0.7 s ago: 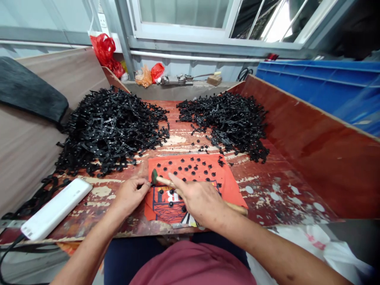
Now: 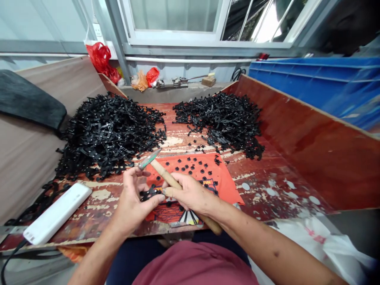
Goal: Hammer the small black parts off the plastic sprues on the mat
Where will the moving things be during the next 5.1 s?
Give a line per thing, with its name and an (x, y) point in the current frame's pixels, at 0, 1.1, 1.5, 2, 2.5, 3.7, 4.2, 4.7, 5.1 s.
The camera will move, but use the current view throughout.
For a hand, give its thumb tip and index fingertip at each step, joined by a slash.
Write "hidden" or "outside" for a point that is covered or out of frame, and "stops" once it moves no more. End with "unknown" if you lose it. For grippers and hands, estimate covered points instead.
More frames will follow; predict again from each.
green-headed hammer with wooden handle: (169, 179) (175, 202) (203, 196) (196, 198) (178, 193) (201, 196) (192, 222) (201, 217) (200, 222)
black plastic sprue: (151, 192) (139, 202) (150, 203) (151, 203) (152, 204) (156, 216) (164, 222) (163, 217) (164, 212)
left hand: (163, 193)/(144, 169) (150, 192)/(145, 203) (156, 189)/(153, 202) (156, 188)/(155, 200) (157, 189)/(157, 201) (156, 212)/(156, 218) (169, 211)/(160, 227) (167, 204)/(161, 218) (169, 199)/(165, 210)
right hand: (164, 191)/(165, 189) (174, 215)/(176, 215) (209, 203)/(198, 198) (204, 206)/(192, 201) (189, 203)/(178, 185) (211, 203)/(196, 186) (205, 232)/(189, 211) (212, 228)/(198, 207) (213, 234)/(198, 211)

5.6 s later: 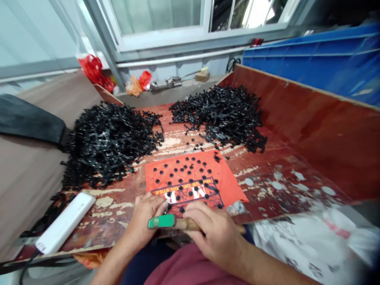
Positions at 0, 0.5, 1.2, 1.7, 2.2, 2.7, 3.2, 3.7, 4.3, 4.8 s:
green-headed hammer with wooden handle: (184, 224) (163, 217) (165, 266) (175, 195) (162, 208) (199, 195) (196, 203) (186, 207) (194, 189) (197, 194)
black plastic sprue: (166, 209) (163, 216) (157, 230) (144, 221) (125, 250) (153, 228) (157, 224) (157, 224) (159, 223) (160, 223)
right hand: (188, 225)/(182, 221) (177, 220)/(170, 217) (170, 239)/(167, 239) (183, 205)/(178, 204) (171, 202)/(170, 205) (208, 201)/(193, 191) (207, 208)/(193, 198) (200, 213)/(187, 195) (205, 199)/(192, 178) (206, 202)/(195, 185)

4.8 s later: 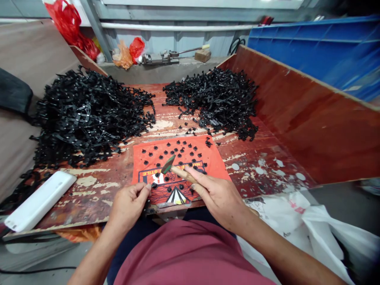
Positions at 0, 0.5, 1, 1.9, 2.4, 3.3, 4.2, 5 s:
green-headed hammer with wooden handle: (186, 176) (173, 182) (178, 173) (175, 183) (171, 186) (190, 176) (186, 176) (174, 173)
black plastic sprue: (147, 203) (148, 202) (149, 205) (151, 204) (149, 207) (146, 175) stops
left hand: (151, 186)/(148, 199) (150, 186)/(147, 200) (150, 189)/(148, 202) (151, 189)/(150, 201) (152, 188)/(150, 201) (156, 171)/(146, 174) stops
right hand: (195, 184)/(185, 168) (185, 190)/(175, 172) (187, 185)/(178, 166) (186, 192)/(174, 174) (184, 194)/(174, 176) (197, 183)/(188, 168) (194, 182)/(185, 168) (185, 180)/(176, 164)

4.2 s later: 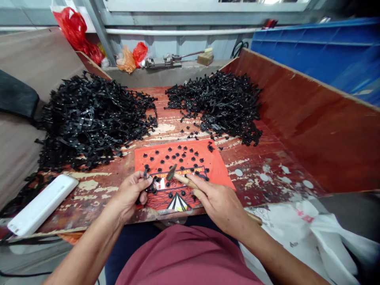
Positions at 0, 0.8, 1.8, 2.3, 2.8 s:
green-headed hammer with wooden handle: (188, 182) (175, 179) (198, 180) (229, 179) (234, 173)
left hand: (156, 178)/(147, 181) (158, 178)/(148, 181) (144, 184)/(144, 176) unknown
right hand: (196, 189)/(187, 173) (187, 187)/(177, 169) (206, 190)/(196, 171) (236, 188)/(225, 171) (242, 181)/(232, 172)

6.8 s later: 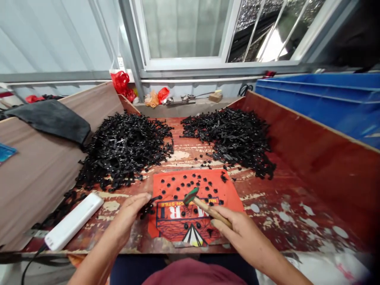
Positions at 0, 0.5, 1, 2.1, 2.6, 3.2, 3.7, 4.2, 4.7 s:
green-headed hammer with wooden handle: (208, 209) (210, 205) (213, 206) (181, 181) (180, 185) (207, 183) (203, 183) (186, 177) (176, 178)
black plastic sprue: (148, 207) (150, 201) (154, 195) (156, 200) (151, 199) (154, 176) stops
left hand: (153, 197)/(155, 204) (158, 188)/(157, 198) (163, 187)/(158, 198) (159, 188)/(158, 200) (154, 182)/(155, 192) (161, 177)/(157, 174) (163, 177)/(156, 178) stops
right hand: (214, 222)/(207, 218) (215, 214)/(208, 212) (217, 214)/(210, 211) (185, 194)/(177, 179) (188, 189)/(180, 176) (213, 190)/(202, 175) (208, 189)/(197, 175) (194, 182)/(184, 169) (184, 183)/(175, 170)

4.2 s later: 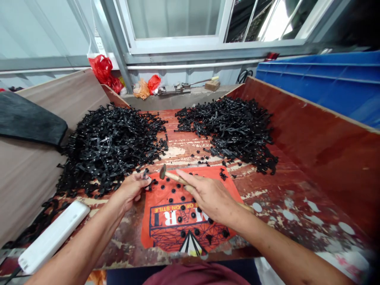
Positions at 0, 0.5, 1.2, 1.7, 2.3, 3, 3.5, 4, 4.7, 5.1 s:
green-headed hammer with wooden handle: (180, 180) (169, 180) (194, 180) (196, 187) (184, 181) (177, 186) (185, 171) (164, 181) (179, 170) (204, 180)
black plastic sprue: (147, 179) (147, 179) (154, 177) (154, 180) (152, 180) (151, 180) (150, 177) (151, 177) (154, 176) (156, 176)
left hand: (155, 180)/(149, 181) (155, 179)/(150, 180) (159, 181)/(155, 177) (159, 183)/(154, 181) (156, 184)/(152, 183) (157, 184)/(153, 181) (154, 177)/(151, 178) (165, 175)/(172, 178) (162, 180)/(165, 177) (161, 174)/(161, 176)
right hand: (190, 186)/(177, 171) (179, 186)/(168, 171) (201, 185)/(188, 169) (202, 193)/(189, 178) (192, 189)/(180, 173) (187, 194)/(176, 179) (185, 181)/(178, 173) (163, 194)/(161, 189) (180, 181)/(173, 176) (206, 185)/(202, 187)

